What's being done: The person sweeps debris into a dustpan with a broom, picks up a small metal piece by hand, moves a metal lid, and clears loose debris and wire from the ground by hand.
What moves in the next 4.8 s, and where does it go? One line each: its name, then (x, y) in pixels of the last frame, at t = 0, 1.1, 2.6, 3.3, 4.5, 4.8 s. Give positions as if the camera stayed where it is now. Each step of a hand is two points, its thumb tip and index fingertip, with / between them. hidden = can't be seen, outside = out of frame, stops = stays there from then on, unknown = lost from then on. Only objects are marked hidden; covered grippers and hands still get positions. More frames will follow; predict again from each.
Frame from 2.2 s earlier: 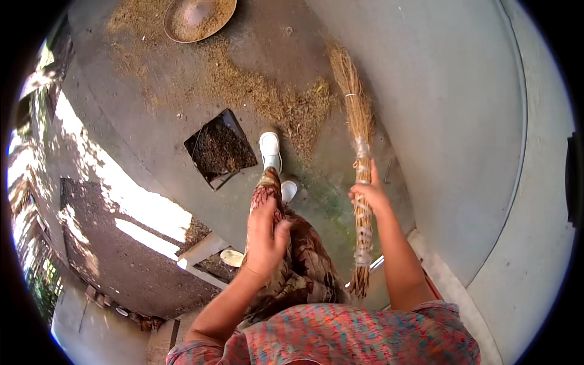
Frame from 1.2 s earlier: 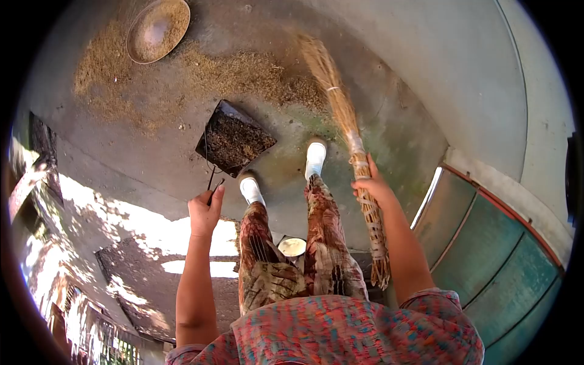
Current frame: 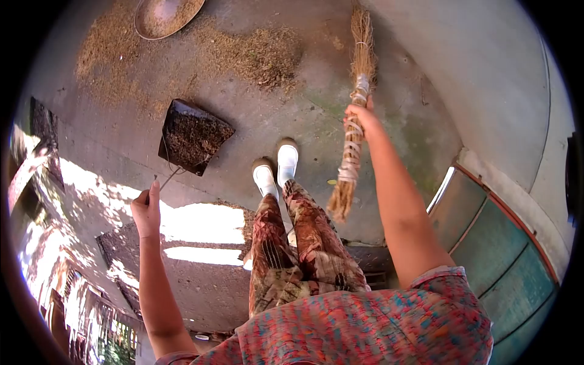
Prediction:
straw broom: (359, 99) (293, 88) (223, 139) (338, 243) (221, 128) (169, 148)
black dustpan with long wire handle: (193, 137) (162, 126) (152, 128) (191, 148) (100, 143) (82, 135)
left hand: (155, 182)/(152, 206) (162, 126)/(161, 146) (163, 130)/(163, 147) (149, 130)/(146, 154) (89, 183)/(88, 198) (81, 171)/(79, 184)
right hand: (345, 115)/(364, 99) (316, 132)/(316, 88) (209, 170)/(242, 146) (327, 256)/(335, 246) (200, 145)/(236, 129) (162, 190)/(186, 156)

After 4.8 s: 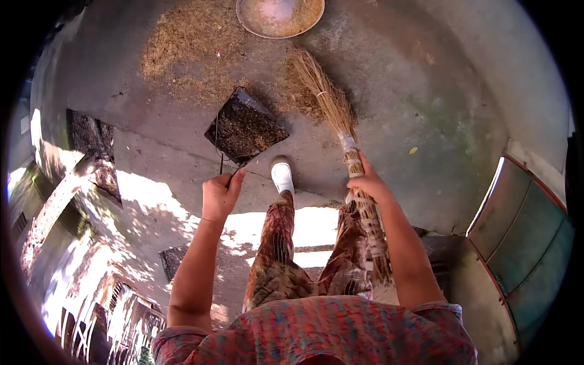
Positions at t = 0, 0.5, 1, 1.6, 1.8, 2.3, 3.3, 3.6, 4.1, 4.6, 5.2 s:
straw broom: (349, 148) (340, 162) (358, 159) (344, 165) (363, 166) (284, 180) (259, 187) (250, 186) (311, 183) (381, 214) (327, 206)
black dustpan with long wire handle: (245, 127) (233, 130) (231, 126) (229, 127) (230, 126) (229, 130) (204, 146) (188, 153) (183, 161) (212, 157) (195, 165)
left hand: (243, 172)/(231, 190) (230, 164)/(217, 179) (249, 144)/(238, 156) (258, 137)/(247, 153) (259, 136)/(248, 152) (265, 133)/(253, 148) (256, 135)/(249, 151) (230, 161)/(224, 177) (190, 213)/(186, 221) (194, 211)/(187, 222) (170, 202)/(168, 217)
right hand: (350, 187)/(361, 156) (328, 187)/(348, 169) (350, 193)/(367, 167) (357, 202)/(357, 162) (365, 208)/(374, 169) (285, 216)/(298, 183) (265, 226)/(275, 192) (268, 238)/(276, 199) (323, 242)/(335, 196) (377, 254)/(384, 236) (311, 220)/(312, 222)

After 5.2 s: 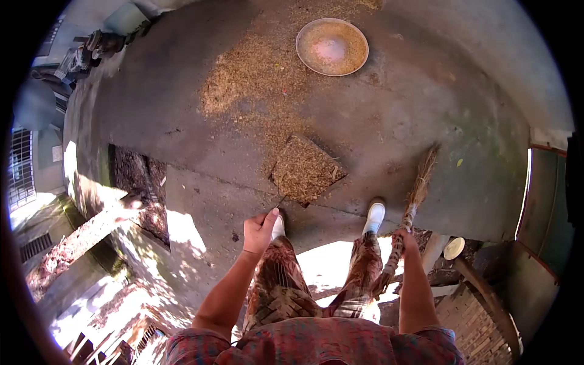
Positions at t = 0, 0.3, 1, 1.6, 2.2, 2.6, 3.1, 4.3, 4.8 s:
straw broom: (410, 215) (353, 216) (318, 206) (299, 154) (286, 153) (291, 139) (282, 130) (357, 165) (361, 170)
black dustpan with long wire handle: (306, 171) (282, 174) (239, 174) (237, 170) (234, 172) (233, 173) (232, 172) (240, 173) (240, 173)
left hand: (275, 211)/(268, 229) (223, 213)/(217, 230) (214, 187)/(204, 201) (222, 183)/(216, 195) (219, 189)/(213, 200) (219, 193)/(214, 205) (219, 192)/(213, 204) (263, 113)/(260, 111) (270, 111)/(266, 107)
right hand: (397, 232)/(397, 234) (344, 249)/(361, 232) (308, 241)/(330, 221) (285, 179)/(310, 161) (286, 182)/(304, 156) (287, 169)/(305, 146) (280, 161)/(298, 136) (358, 200)/(374, 181) (359, 198)/(374, 184)

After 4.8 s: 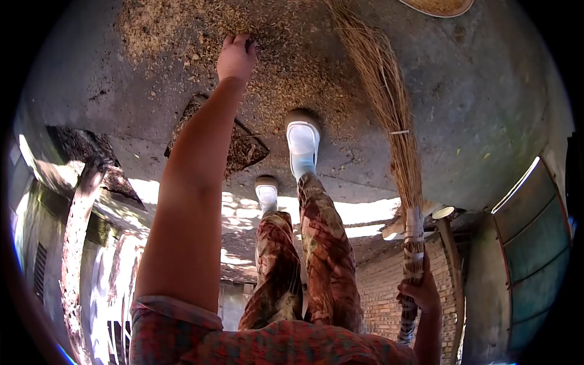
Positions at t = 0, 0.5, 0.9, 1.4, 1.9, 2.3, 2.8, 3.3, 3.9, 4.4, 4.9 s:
straw broom: (413, 214) (408, 223) (387, 262) (358, 265) (359, 279) (365, 285) (371, 287) stops
small silver and red metal piece: (249, 43) (265, 55) outside outside outside outside outside outside outside outside outside
left hand: (256, 46)/(247, 36) (236, 70)/(263, 56) outside outside outside outside outside outside outside outside outside
right hand: (403, 285)/(423, 247) (391, 290)/(414, 250) (365, 310)/(390, 275) (342, 293)/(360, 267) (345, 293)/(361, 268) (352, 294)/(364, 272) (374, 304)/(367, 294) (366, 304)/(367, 289) stops

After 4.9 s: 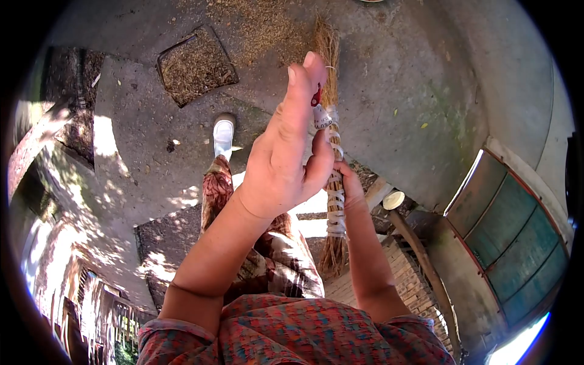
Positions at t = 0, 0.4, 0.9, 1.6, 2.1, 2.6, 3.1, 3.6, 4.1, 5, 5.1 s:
straw broom: (334, 132) (333, 127) (337, 141) (335, 143) (334, 142) (333, 142) (332, 143) (332, 142) (333, 142) (331, 150) (330, 151)
small silver and red metal piece: (319, 109) (290, 94) (287, 80) (325, 94) (311, 88) (306, 90) (301, 93) (310, 92) (316, 90) (245, 112) (240, 123)
left hand: (309, 124)/(290, 59) (300, 97)/(299, 100) (279, 87)/(309, 74) (302, 100)/(311, 98) (300, 105)/(304, 106) unknown
right hand: (333, 162)/(332, 152) (333, 164)/(333, 153) (334, 177)/(335, 170) (332, 179)/(332, 171) (331, 179)/(331, 170) (329, 178)/(329, 170) stops

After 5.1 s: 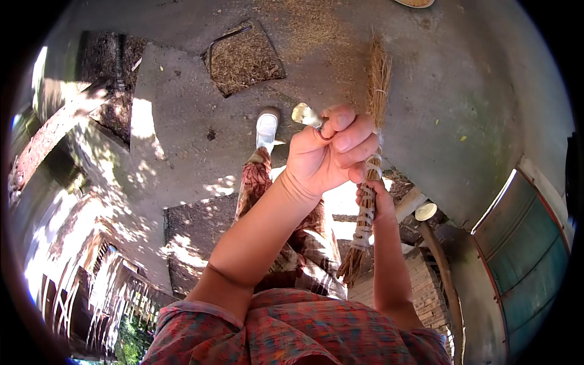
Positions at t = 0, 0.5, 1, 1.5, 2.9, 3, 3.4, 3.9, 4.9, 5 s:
straw broom: (375, 155) (374, 148) (370, 145) (369, 144) (371, 146) (372, 144) (372, 143) (386, 73) (378, 115) (392, 145)
black dustpan with long wire handle: (244, 58) (244, 58) (244, 58) (244, 58) (244, 58) (244, 58) (244, 58) (244, 58) (243, 46) (244, 49)
small silver and red metal piece: (308, 116) (326, 95) (337, 82) (241, 68) hidden hidden hidden hidden hidden hidden
left hand: (329, 120)/(332, 126) (337, 99)/(351, 98) (331, 93)/(338, 94) (242, 76)/(246, 75) (278, 125)/(286, 114) (276, 108)/(275, 120) (181, 53)/(196, 47) (215, 30)/(221, 37) (286, 15)/(268, 30) (289, 18)/(271, 31)
right hand: (369, 182)/(369, 174) (366, 183)/(367, 175) (364, 182)/(364, 173) (363, 181)/(363, 173) (358, 178)/(357, 173) (360, 178)/(358, 175) (362, 176)/(364, 168) (371, 109)/(397, 92) (373, 177)/(392, 137) (374, 194)/(401, 169)

